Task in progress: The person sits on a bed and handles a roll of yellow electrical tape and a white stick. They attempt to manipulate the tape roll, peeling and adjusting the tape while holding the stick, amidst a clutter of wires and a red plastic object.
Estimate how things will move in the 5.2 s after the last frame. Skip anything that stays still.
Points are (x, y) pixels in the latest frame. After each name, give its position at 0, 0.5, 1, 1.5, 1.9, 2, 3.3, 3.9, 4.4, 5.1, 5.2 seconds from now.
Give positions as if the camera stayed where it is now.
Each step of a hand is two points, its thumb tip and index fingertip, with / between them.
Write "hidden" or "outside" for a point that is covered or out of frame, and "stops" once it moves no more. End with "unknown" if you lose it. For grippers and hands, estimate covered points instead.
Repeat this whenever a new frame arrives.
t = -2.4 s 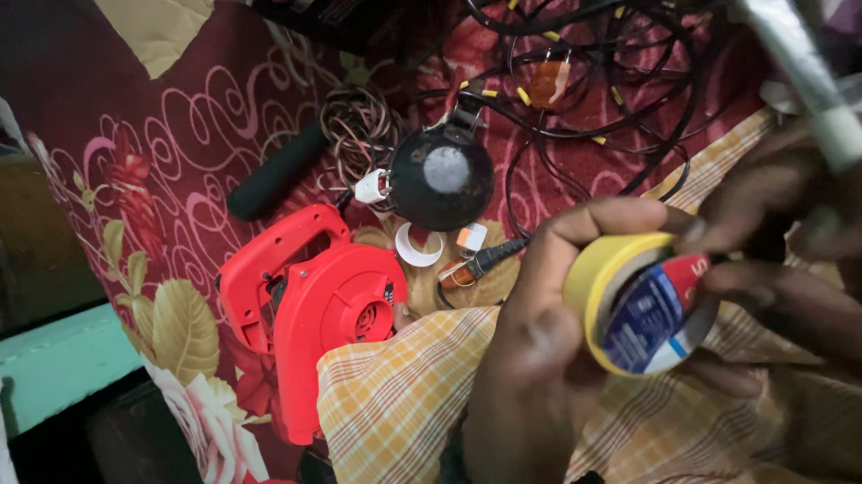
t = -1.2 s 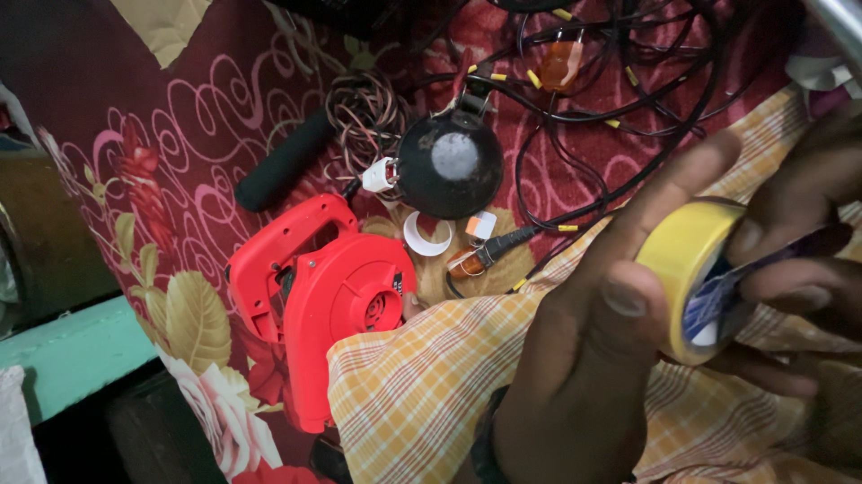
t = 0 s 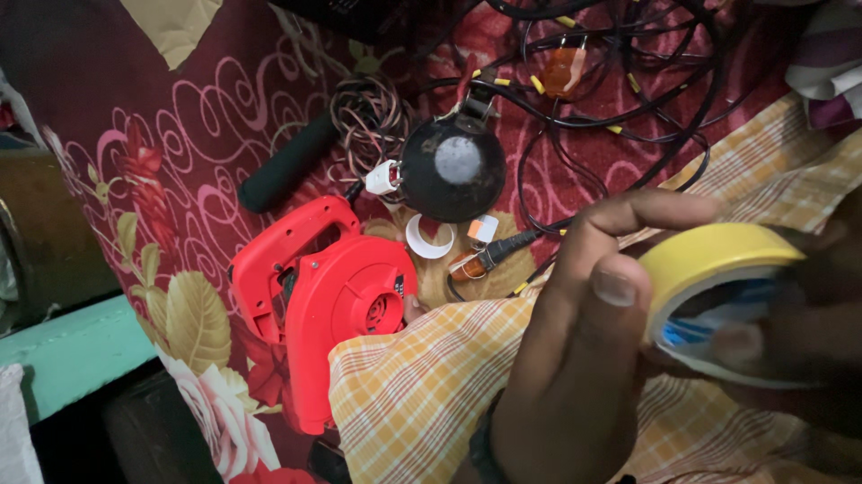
yellow electrical tape roll: (725, 304) (666, 239) (608, 138) (580, 140) (592, 158) (590, 162) (572, 136) (584, 158) (601, 158) (597, 136) (602, 136)
white stick-like paintbrush: hidden (855, 390) outside (859, 306) (780, 196) (816, 177) (721, 199) (777, 144) (806, 104) (725, 99) (736, 105)
round blue and red tape label: (721, 320) (700, 239) (615, 133) (604, 139) hidden hidden hidden (587, 159) (619, 160) (610, 132) (612, 134)
left hand: (607, 258)/(678, 230) (684, 256)/(668, 183) (600, 152)/(582, 111) (592, 156)/(566, 127) (581, 177)/(577, 148) (584, 183)/(573, 150) (595, 146)/(551, 133) (620, 185)/(557, 146) (598, 166)/(569, 144) (590, 155)/(565, 95) (592, 157)/(564, 96)
right hand: (748, 259)/(734, 239) (747, 256)/(727, 241) (775, 263)/(771, 227) (749, 293)/(709, 256) (735, 185)/(692, 169) (741, 177)/(695, 165) (673, 199)/(646, 175) (713, 152)/(668, 148) (738, 107)/(694, 94) (657, 125)/(654, 110) (657, 129)/(658, 116)

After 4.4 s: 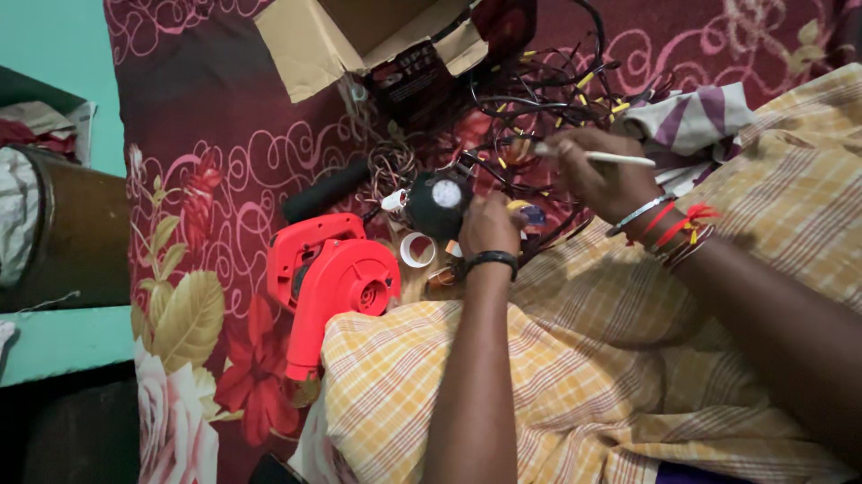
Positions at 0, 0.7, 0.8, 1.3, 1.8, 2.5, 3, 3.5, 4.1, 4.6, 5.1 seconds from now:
yellow electrical tape roll: (521, 212) (518, 188) (520, 187) (520, 186) (521, 183) (529, 180) (521, 178) (509, 184) stops
white stick-like paintbrush: (589, 155) (570, 168) (574, 170) (570, 166) (577, 170) (585, 168) (591, 166) (570, 159) (549, 169) (549, 185) (541, 185)
round blue and red tape label: (531, 215) (524, 187) (525, 187) (527, 186) (529, 182) (535, 181) (531, 175) (529, 179) (523, 188) (513, 181) (512, 184)
left hand: (519, 217)/(504, 202) (515, 205)/(504, 173) (515, 205)/(503, 173) (519, 197)/(508, 172) (521, 196)/(503, 168) (511, 190)/(508, 166) (518, 190)/(506, 160) (500, 185)/(495, 176) (496, 180)/(495, 167) (489, 185)/(497, 165) (484, 185)/(495, 164)
right hand: (564, 148)/(552, 151) (542, 174)/(542, 172) (542, 174)/(544, 174) (537, 181)/(551, 175) (542, 175)/(542, 176) (550, 170)/(545, 171) (553, 160)/(549, 159) (533, 189)/(535, 148) (525, 202)/(530, 169) (523, 208)/(528, 180) (523, 212)/(522, 187)

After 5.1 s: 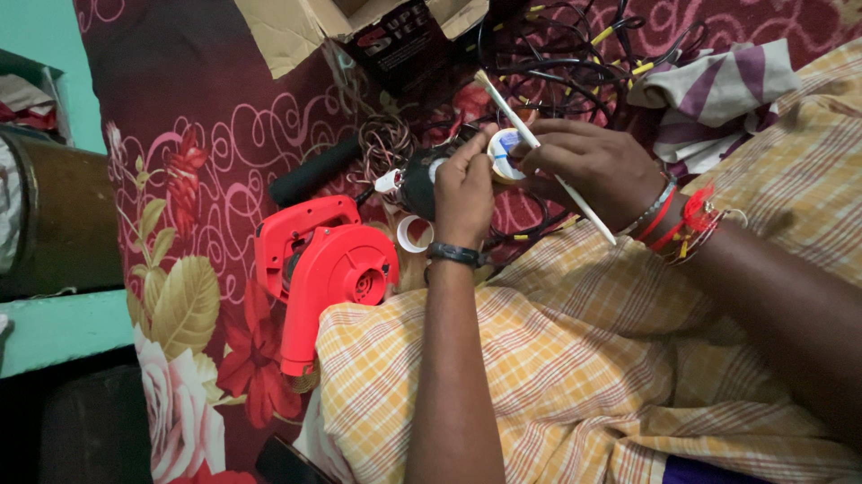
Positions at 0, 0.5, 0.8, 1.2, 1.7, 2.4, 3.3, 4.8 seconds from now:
yellow electrical tape roll: (509, 155) (504, 161) (505, 161) (509, 158) (508, 143) (528, 145) stops
white stick-like paintbrush: (545, 156) (543, 162) (542, 165) (552, 164) (564, 142) (583, 119) (577, 123) (573, 127)
round blue and red tape label: (512, 153) (508, 160) (507, 160) (513, 154) (511, 140) (533, 145) (532, 153) (529, 157)
left hand: (481, 154)/(494, 127) (476, 153)/(495, 130) (479, 153)/(502, 132) (488, 154)/(498, 128) (515, 156)/(499, 113) (528, 167)/(507, 115) (516, 165)/(507, 123) (511, 158)/(499, 133)
right hand: (525, 188)/(523, 159) (529, 192)/(523, 165) (529, 194)/(524, 172) (537, 185)/(535, 173) (533, 160)/(541, 143) (539, 142)/(547, 115) (535, 155)/(531, 121) (536, 152)/(531, 130)

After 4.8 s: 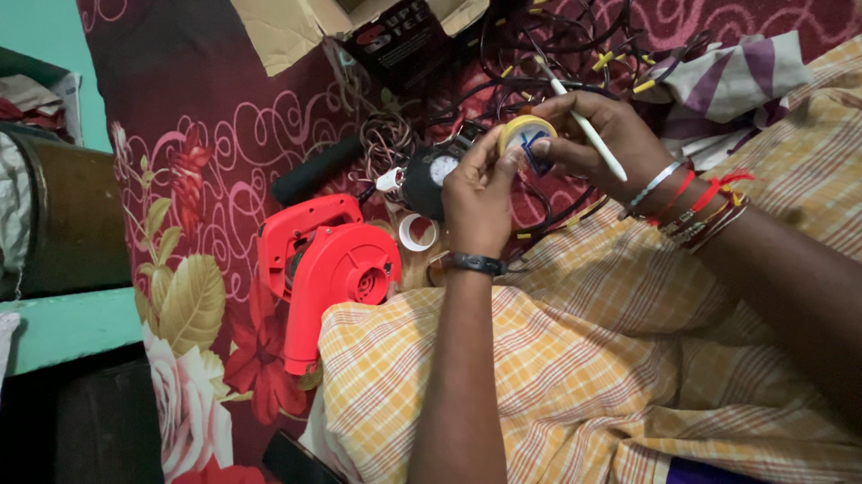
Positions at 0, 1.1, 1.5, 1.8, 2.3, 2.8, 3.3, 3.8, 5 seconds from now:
yellow electrical tape roll: (527, 141) (504, 145) (505, 143) (505, 142) (498, 148) (514, 158) stops
white stick-like paintbrush: (579, 118) (557, 125) (559, 126) (566, 120) (614, 93) (573, 135) (575, 136) (572, 142) (573, 134)
round blue and red tape label: (533, 149) (509, 146) (510, 142) (514, 139) (561, 111) hidden hidden hidden hidden
left hand: (515, 151)/(503, 125) (490, 148)/(485, 130) (488, 147)/(485, 128) (488, 145)/(483, 130) (490, 158)/(472, 137) (501, 152)/(489, 137) (507, 151)/(500, 135) (506, 147)/(493, 152) (490, 157)/(486, 163)
right hand: (540, 145)/(535, 121) (528, 173)/(528, 139) (531, 175)/(529, 137) (534, 166)/(533, 128) (583, 103)/(581, 89) (535, 152)/(540, 128) (537, 152)/(536, 133) (534, 158)/(532, 141) (537, 151)/(539, 130)

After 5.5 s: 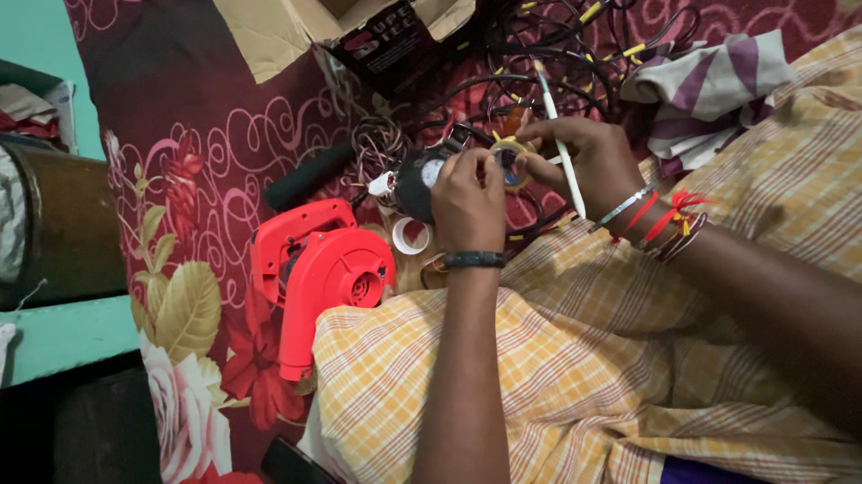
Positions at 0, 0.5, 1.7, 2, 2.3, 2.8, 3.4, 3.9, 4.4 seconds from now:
yellow electrical tape roll: (509, 164) (515, 166) (525, 182) (526, 183) (525, 182) (512, 176) (509, 164) (519, 163) (519, 162)
round blue and red tape label: hidden hidden hidden hidden hidden (542, 148) (526, 165) (523, 158) (522, 153)
left hand: (490, 156)/(484, 153) (491, 161)/(487, 164) (512, 165)/(503, 159) (506, 167)/(500, 161) (514, 176)/(501, 172) (496, 171)/(486, 168) (494, 163)/(486, 157) (504, 163)/(496, 153) (505, 164)/(493, 151)
right hand: (523, 159)/(528, 135) (527, 155)/(527, 135) (531, 168)/(523, 156) (535, 168)/(522, 153) (541, 169)/(531, 149) (557, 165)/(541, 148) (541, 159)/(544, 137) (526, 163)/(524, 138) (523, 156)/(524, 136)

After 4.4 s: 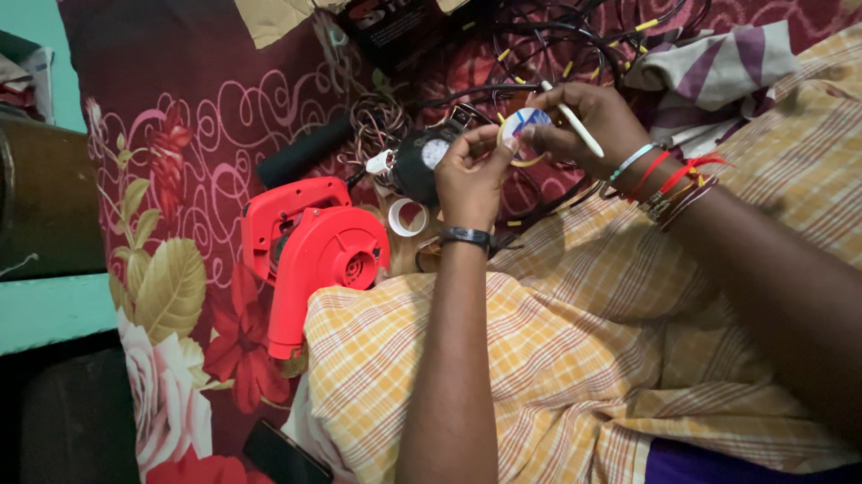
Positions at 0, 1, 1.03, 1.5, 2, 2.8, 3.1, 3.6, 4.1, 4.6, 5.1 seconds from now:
yellow electrical tape roll: (523, 138) (526, 121) (527, 121) (534, 128) (542, 118) (524, 126) (524, 128) (503, 144) (499, 148) (496, 149) (483, 143)
white stick-like paintbrush: (568, 114) (580, 91) (578, 91) (578, 110) (587, 114) (572, 120) (570, 119) (611, 113) (583, 136) (591, 136) (654, 71)
round blue and red tape label: (527, 130) (534, 116) (536, 116) (539, 124) (548, 113) (525, 137) (529, 136) (504, 146) (502, 150) (502, 150) (501, 141)
left hand: (508, 141)/(496, 128) (500, 131)/(500, 108) (500, 130)/(501, 108) (503, 129)/(507, 108) (538, 137)/(513, 82) (520, 140)/(507, 109) (521, 143)/(506, 113) (480, 131)/(480, 124) (483, 137)/(483, 133) (484, 139)/(482, 140) (477, 131)/(486, 127)
right hand: (528, 131)/(529, 112) (536, 119)/(540, 86) (535, 121)/(537, 92) (536, 136)/(537, 128) (539, 121)/(534, 115) (528, 135)/(529, 115) (530, 127)/(532, 116) (580, 108)/(552, 109) (558, 130)/(543, 124) (561, 127)/(544, 123) (611, 63)/(597, 77)

